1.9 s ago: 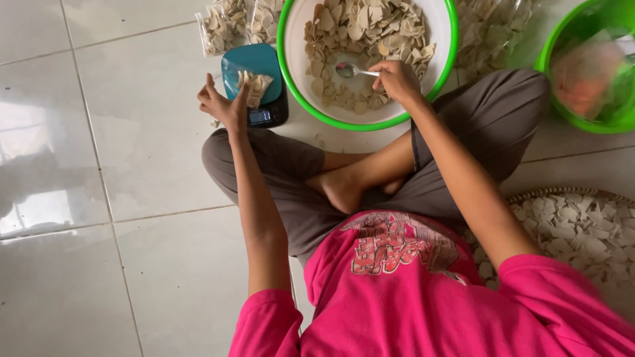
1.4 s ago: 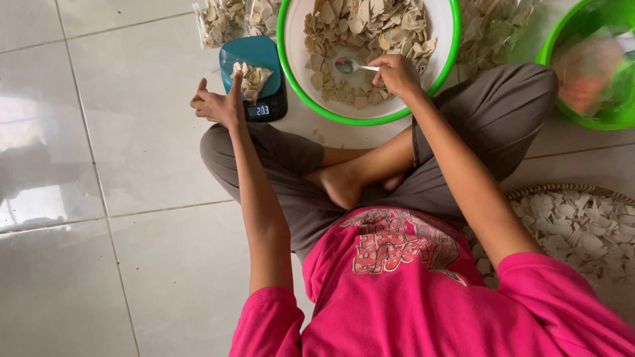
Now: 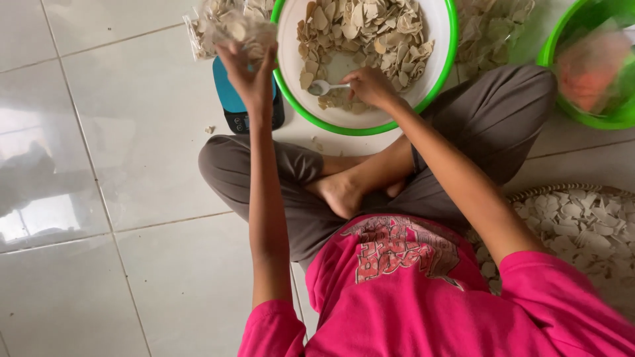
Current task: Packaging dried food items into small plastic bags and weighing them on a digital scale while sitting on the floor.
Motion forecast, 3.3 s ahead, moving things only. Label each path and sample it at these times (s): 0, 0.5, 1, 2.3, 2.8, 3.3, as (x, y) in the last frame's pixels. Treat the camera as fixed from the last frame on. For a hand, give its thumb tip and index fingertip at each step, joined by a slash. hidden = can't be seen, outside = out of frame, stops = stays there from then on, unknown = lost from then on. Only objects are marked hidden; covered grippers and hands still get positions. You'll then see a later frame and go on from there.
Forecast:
metal spoon: (331, 86) (328, 83) (367, 34) (351, 77) (342, 82) (340, 84)
small clear plastic bag: (241, 37) (300, 38) (294, 37) (231, 83) stops
left hand: (274, 44)/(244, 42) (316, 53)/(288, 49) (310, 48)/(280, 46) (230, 94)/(226, 91) (237, 77)/(205, 72) (207, 76)/(199, 75)
right hand: (353, 80)/(339, 86) (345, 82)/(331, 82) (398, 28)/(380, 28) (378, 87)/(361, 79) (369, 92)/(353, 83) (367, 92)/(351, 84)

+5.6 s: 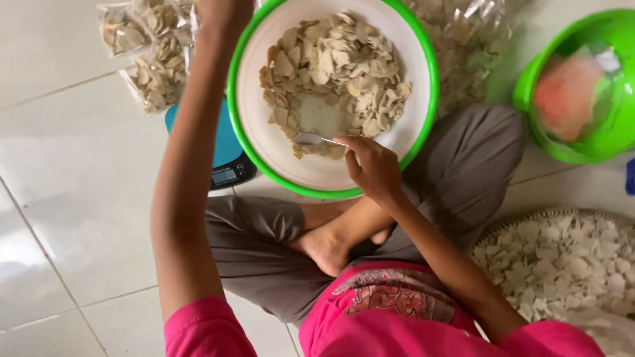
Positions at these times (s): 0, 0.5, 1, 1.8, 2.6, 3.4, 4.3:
metal spoon: (321, 140) (338, 142) (374, 146) hidden (382, 123) (324, 153) (335, 147)
small clear plastic bag: hidden hidden hidden hidden (294, 121) (297, 181) (299, 164)
right hand: (348, 148)/(334, 140) (358, 159)/(347, 137) (464, 171)/(471, 149) (355, 136)/(342, 130) (422, 122)/(409, 125) (373, 129)/(374, 139) (373, 129)/(366, 138)

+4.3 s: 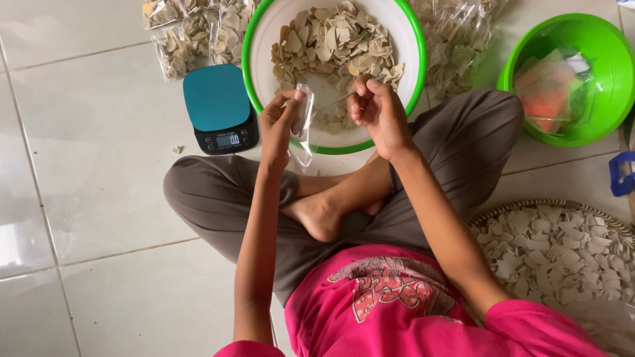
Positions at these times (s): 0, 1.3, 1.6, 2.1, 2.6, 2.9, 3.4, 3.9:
metal spoon: (335, 100) (343, 99) (332, 80) (333, 79) (334, 78) (332, 114) (339, 128) (341, 62)
small clear plastic bag: (302, 121) (333, 83) (294, 69) (274, 78) (276, 71) (284, 64) stops
left hand: (300, 93)/(305, 96) (299, 79)/(304, 86) (272, 58)/(294, 56) (236, 66)/(262, 73) (236, 65)/(264, 75) (238, 65)/(264, 81) (236, 64)/(262, 84) (237, 61)/(265, 75)
right hand: (371, 81)/(364, 94) (370, 90)/(360, 95) (395, 66)/(379, 69) (325, 77)/(317, 74) (361, 84)/(351, 78) (359, 113)/(349, 107) (362, 121)/(355, 127) (368, 42)/(359, 55)

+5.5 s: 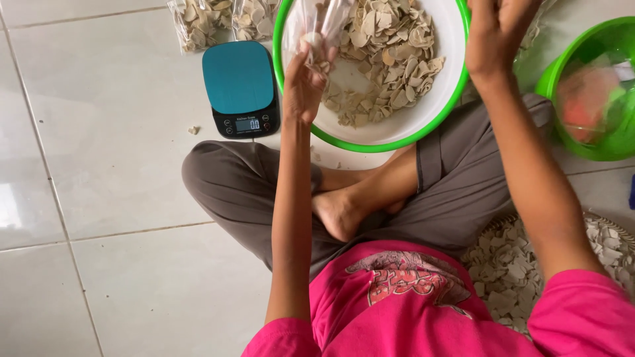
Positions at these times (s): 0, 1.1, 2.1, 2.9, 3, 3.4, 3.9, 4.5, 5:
metal spoon: hidden (357, 104) (357, 104) (357, 104) (357, 104) (357, 104) (357, 104) (355, 96) (357, 90)
small clear plastic bag: (317, 35) (307, 30) (307, 36) (308, 46) (309, 48) (307, 50) (307, 47) (315, 27) (323, 21)
left hand: (306, 49)/(316, 32) (295, 38)/(303, 22) (298, 38)/(309, 26) (295, 38)/(303, 28) (294, 37)/(304, 29) (291, 37)/(305, 30) (299, 39)/(308, 30) (298, 36)/(306, 20) (305, 33)/(315, 22)
right hand: outside/(504, 14) (348, 193)/(343, 182) (337, 224)/(353, 199) (331, 223)/(346, 200) (334, 229)/(353, 210) (343, 231)/(354, 213) (343, 214)/(356, 199) (378, 95)/(383, 100) (387, 92)/(387, 89)

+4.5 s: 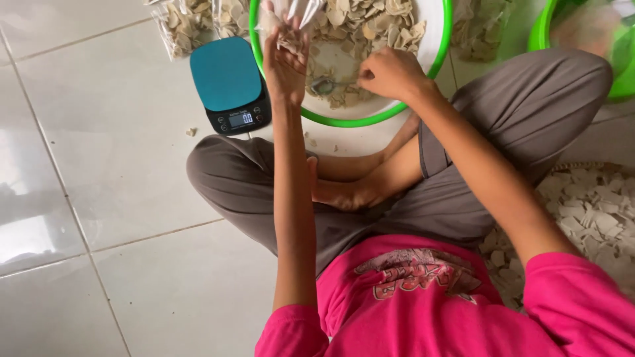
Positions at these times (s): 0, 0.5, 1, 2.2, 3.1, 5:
metal spoon: (340, 83) (344, 79) (350, 49) (352, 21) (379, 56) hidden
left hand: (275, 33)/(281, 17) (281, 29)/(289, 18) (280, 29)/(275, 4) (283, 29)/(278, 4) (293, 29)/(285, 22) (285, 26)/(275, 1)
right hand: (360, 78)/(366, 82) (370, 75)/(371, 73) (372, 46)/(369, 47) (395, 10)/(376, 17) (404, 54)/(388, 50) unknown

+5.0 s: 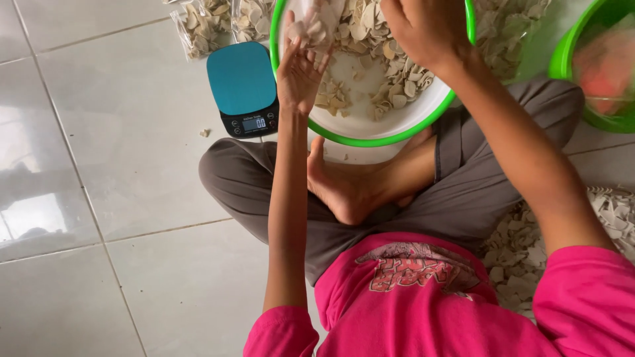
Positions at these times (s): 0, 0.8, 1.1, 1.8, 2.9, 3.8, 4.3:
metal spoon: hidden (356, 90) (353, 108) (384, 4) (347, 37) (349, 81) (362, 92)
small clear plastic bag: (312, 26) (300, 26) (299, 26) (307, 26) (297, 21) (299, 24) (299, 26)
left hand: (299, 39)/(290, 11) (303, 45)/(293, 23) (303, 43)/(292, 22) (301, 43)/(299, 36) (298, 42)/(291, 31) (296, 38)/(291, 39) (295, 40)/(292, 39)

